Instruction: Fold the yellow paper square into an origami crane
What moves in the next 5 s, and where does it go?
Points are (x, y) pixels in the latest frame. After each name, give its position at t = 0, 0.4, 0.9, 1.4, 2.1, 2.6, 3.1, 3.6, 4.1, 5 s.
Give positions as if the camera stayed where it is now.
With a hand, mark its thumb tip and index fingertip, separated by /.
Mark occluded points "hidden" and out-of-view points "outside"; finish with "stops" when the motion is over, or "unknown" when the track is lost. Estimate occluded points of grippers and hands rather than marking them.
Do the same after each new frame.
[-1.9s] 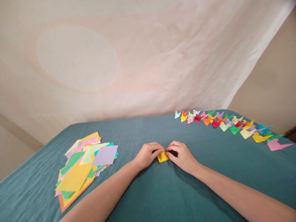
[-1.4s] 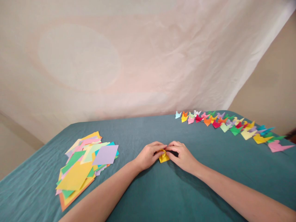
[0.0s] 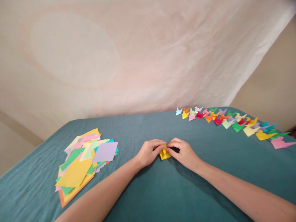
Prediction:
left hand: (164, 146)/(170, 146) (163, 146)/(169, 145) (163, 145)/(169, 145) (164, 145)/(167, 145) (165, 147)/(168, 146) (164, 146)/(167, 145) (165, 147)/(168, 146) (163, 149)/(170, 146) (162, 147)/(165, 140) (164, 151)/(164, 152)

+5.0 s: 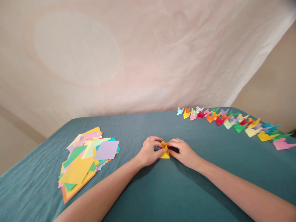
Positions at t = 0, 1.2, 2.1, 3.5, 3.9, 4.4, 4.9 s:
left hand: (165, 150)/(165, 151) (166, 150)/(166, 151) (165, 152)/(164, 153) (165, 153)/(168, 153) (163, 154)/(165, 143) (166, 152)/(170, 151) (167, 153)/(170, 150)
right hand: (168, 151)/(163, 147) (171, 151)/(169, 151) (171, 151)/(170, 152) (170, 151)/(167, 151) stops

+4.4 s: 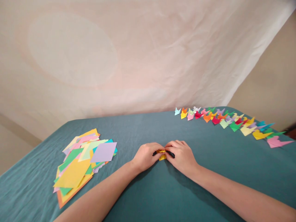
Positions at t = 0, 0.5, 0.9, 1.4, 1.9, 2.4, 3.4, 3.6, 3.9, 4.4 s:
left hand: (163, 153)/(167, 152) (165, 153)/(167, 151) (164, 152)/(167, 151) (163, 152)/(165, 151) (163, 150)/(165, 149) (158, 150)/(164, 143) (158, 150)/(161, 151) (158, 152)/(161, 153) (159, 154)/(162, 155) (161, 152)/(160, 154)

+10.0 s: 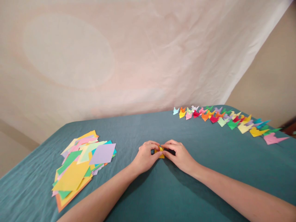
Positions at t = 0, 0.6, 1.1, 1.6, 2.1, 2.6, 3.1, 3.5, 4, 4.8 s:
left hand: (162, 153)/(162, 155) (162, 151)/(163, 153) (160, 150)/(162, 151) (161, 151)/(158, 145) (163, 151)/(163, 148) (161, 149)/(163, 149) (161, 151)/(162, 149) (161, 151)/(163, 149) (160, 151)/(163, 150) (159, 154)/(165, 152)
right hand: (163, 152)/(160, 149) (163, 151)/(161, 151) (163, 150)/(160, 152) (164, 150)/(161, 152) (164, 150)/(161, 152) (164, 150)/(162, 152) (164, 148)/(162, 152) (165, 149)/(162, 153) (165, 151)/(164, 153) (166, 151)/(165, 153)

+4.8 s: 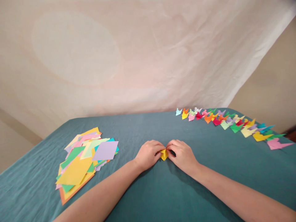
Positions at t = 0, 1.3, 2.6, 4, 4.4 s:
left hand: (161, 153)/(167, 152) (167, 160)/(169, 151) (168, 169)/(169, 147) (169, 167)/(170, 150) (168, 163)/(167, 154)
right hand: (168, 151)/(167, 153) (171, 156)/(168, 157) (168, 162)/(167, 155) (173, 158)/(167, 157) (173, 156)/(167, 155)

